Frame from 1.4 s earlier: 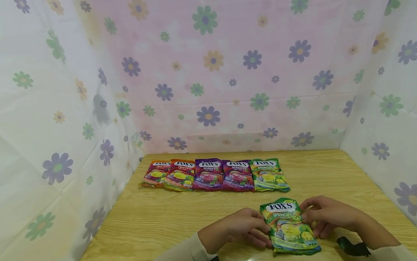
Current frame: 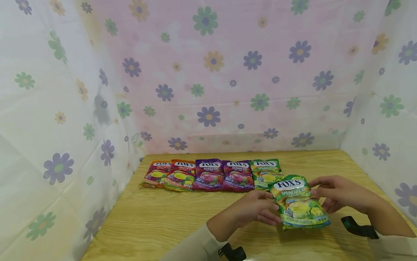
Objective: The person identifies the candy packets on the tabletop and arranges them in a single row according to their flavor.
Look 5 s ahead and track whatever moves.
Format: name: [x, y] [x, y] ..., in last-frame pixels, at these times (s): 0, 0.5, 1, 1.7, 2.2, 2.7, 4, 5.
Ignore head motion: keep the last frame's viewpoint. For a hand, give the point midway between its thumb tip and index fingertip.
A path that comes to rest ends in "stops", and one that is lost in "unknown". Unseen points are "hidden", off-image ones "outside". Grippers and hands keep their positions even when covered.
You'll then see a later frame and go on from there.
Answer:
green Fox's candy packet: [298, 203] [299, 194] [299, 183] [299, 166] [298, 164] [299, 165] [297, 173] [298, 174]
left hand: [273, 201] [274, 192] [274, 182] [276, 166] [277, 164] [278, 164] [279, 169] [282, 168]
right hand: [307, 187] [309, 178] [306, 169] [307, 157] [306, 157] [308, 158] [306, 170] [307, 172]

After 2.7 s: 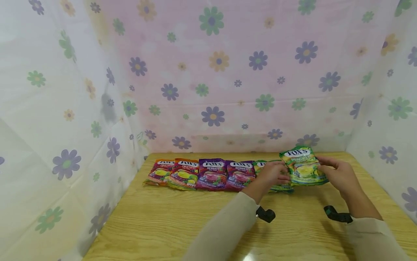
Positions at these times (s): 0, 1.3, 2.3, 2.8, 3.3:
green Fox's candy packet: [304, 167] [301, 175] stops
left hand: [282, 165] [283, 170] [285, 170] [292, 180] [290, 182]
right hand: [312, 160] [310, 171] [311, 174] [312, 175] [311, 178]

